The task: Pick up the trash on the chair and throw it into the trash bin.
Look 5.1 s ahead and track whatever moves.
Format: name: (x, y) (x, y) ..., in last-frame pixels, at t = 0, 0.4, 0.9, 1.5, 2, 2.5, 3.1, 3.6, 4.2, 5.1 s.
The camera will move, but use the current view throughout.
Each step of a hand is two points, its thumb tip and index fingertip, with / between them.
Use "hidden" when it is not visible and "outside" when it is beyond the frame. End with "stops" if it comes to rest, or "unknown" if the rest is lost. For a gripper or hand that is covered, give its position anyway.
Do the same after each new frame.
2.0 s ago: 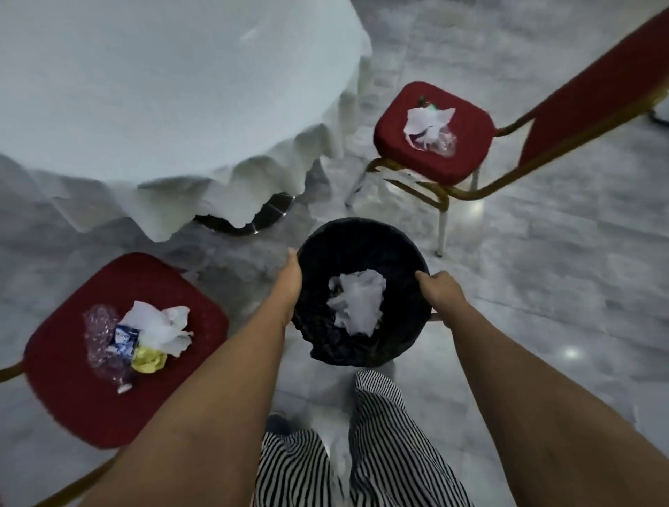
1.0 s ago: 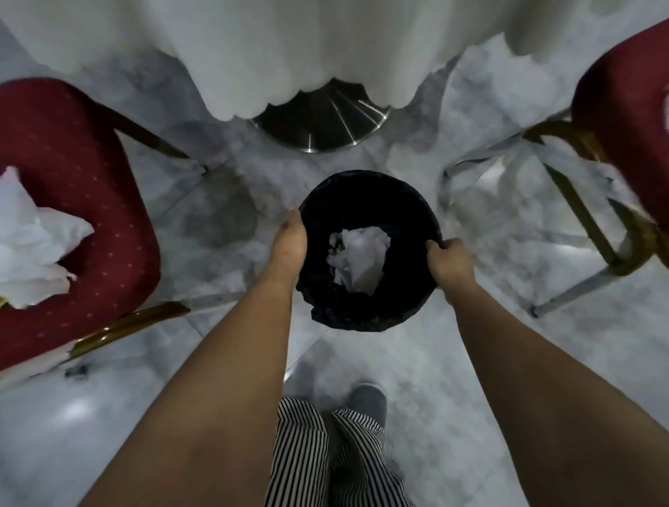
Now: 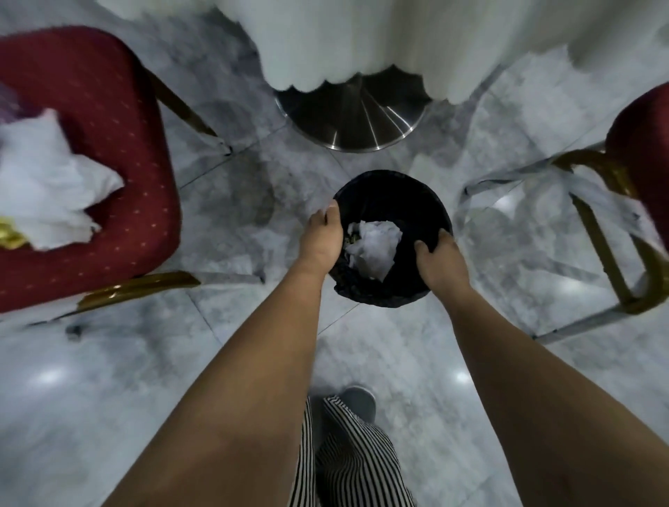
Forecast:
bunch of crushed clear bottle, tissue and blue and yellow wrappers: (44, 178) (44, 178) (44, 178) (68, 175) (89, 187) (225, 207) (392, 249) (376, 246) (368, 245) (368, 245)
left hand: (333, 198)/(332, 213) (175, 201)/(154, 197) outside outside outside (154, 187)/(149, 188) (401, 225)/(380, 238) (366, 210)/(353, 231) (499, 187)/(454, 206) outside
right hand: (420, 240)/(439, 232) (307, 237)/(338, 210) outside/(72, 149) outside/(70, 149) outside/(6, 175) (141, 195)/(187, 199) (411, 236)/(423, 243) (406, 220)/(423, 220) (549, 224)/(550, 226) outside

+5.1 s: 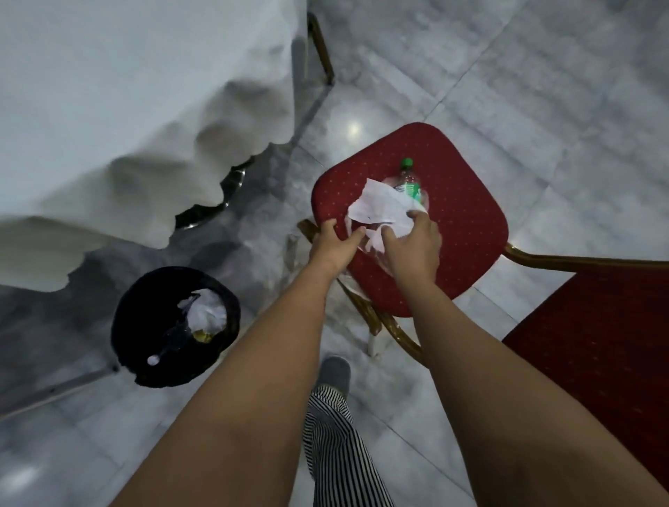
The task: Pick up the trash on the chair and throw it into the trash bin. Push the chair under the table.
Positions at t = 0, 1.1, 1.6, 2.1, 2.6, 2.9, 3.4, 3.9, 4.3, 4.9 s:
green-capped plastic bottle with white tissue: (389, 211) (368, 227) (229, 292) (170, 334) (185, 328) stops
left hand: (367, 224)/(336, 219) (369, 223)/(364, 224) (196, 297)/(209, 298) (135, 333)/(157, 338) (139, 319)/(158, 325) (101, 345)/(127, 343) outside unknown
right hand: (389, 225)/(412, 213) (361, 226)/(382, 219) (174, 319)/(215, 297) (117, 352)/(158, 338) (162, 332)/(195, 312) (127, 367)/(161, 341) outside outside unknown

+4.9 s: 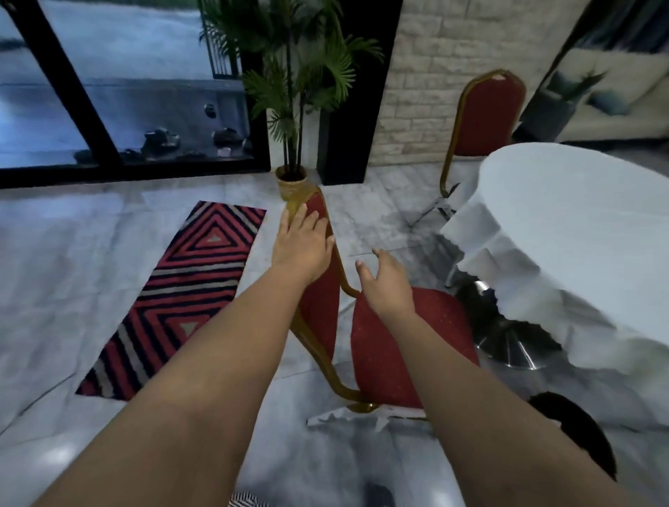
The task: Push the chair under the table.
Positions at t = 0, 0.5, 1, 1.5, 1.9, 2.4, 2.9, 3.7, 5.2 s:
red padded chair with gold frame: (374, 340) (374, 340) (337, 276) (304, 248) (304, 234) (301, 234) (298, 257) (330, 279) (452, 245)
left hand: (331, 232)/(320, 214) (295, 206)/(306, 196) (302, 188)/(315, 188) (310, 187)/(328, 192) (325, 183)/(344, 193) (318, 189)/(338, 199) (309, 212)/(328, 215) (338, 227)/(355, 226) (465, 197)/(471, 197)
right hand: (360, 261)/(376, 250) (298, 228)/(318, 223) (290, 204)/(307, 202) (297, 210)/(328, 219) (296, 214)/(332, 228) (299, 222)/(335, 233) (310, 259)/(345, 262) (352, 282)/(385, 282) (506, 249)/(531, 242)

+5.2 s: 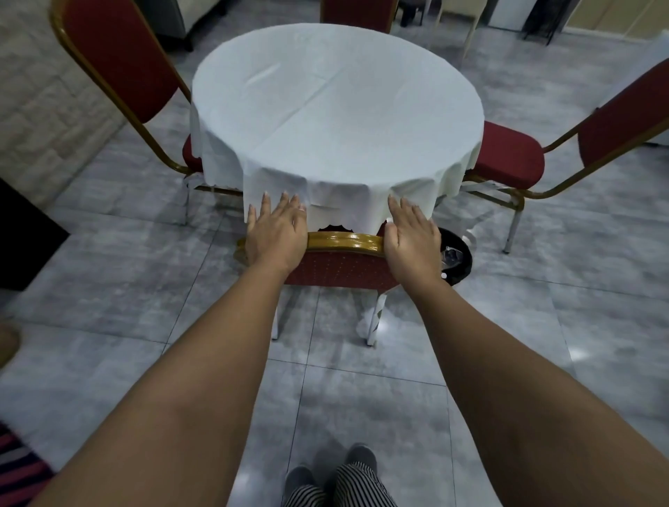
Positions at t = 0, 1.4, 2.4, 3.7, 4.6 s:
red padded chair with gold frame: (340, 261) (428, 221) stops
left hand: (299, 207)/(292, 195) (541, 234)/(512, 228) outside outside outside
right hand: (393, 224)/(394, 195) (602, 272)/(615, 261) outside outside outside

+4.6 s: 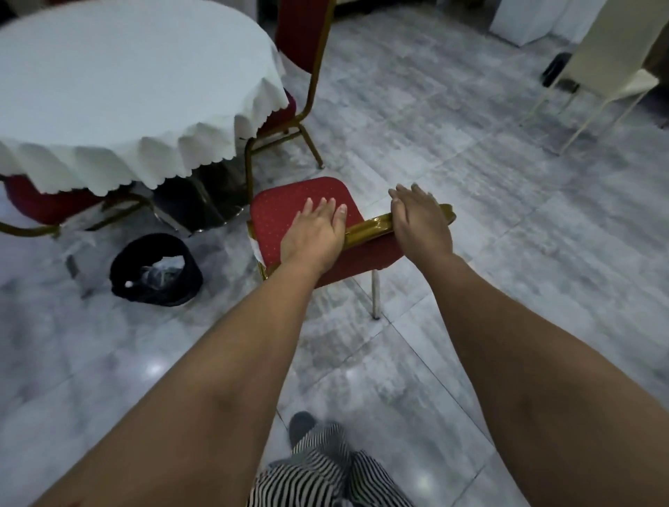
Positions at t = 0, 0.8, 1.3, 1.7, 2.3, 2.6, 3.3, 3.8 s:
red padded chair with gold frame: (337, 235) (334, 238) (326, 236) (323, 230) (308, 229) (293, 217) (263, 200) (255, 199)
left hand: (340, 209)/(330, 201) (366, 215)/(353, 202) (370, 204)/(349, 192) (373, 186)/(344, 179) (358, 170)/(333, 164) (324, 149)/(302, 145) (250, 113)/(234, 111) (233, 103)/(219, 98)
right hand: (400, 201)/(393, 192) (428, 195)/(410, 178) (427, 179)/(405, 163) (424, 157)/(400, 149) (402, 142)/(375, 133) (371, 121)/(344, 114) (294, 89)/(280, 84) (276, 75)/(264, 76)

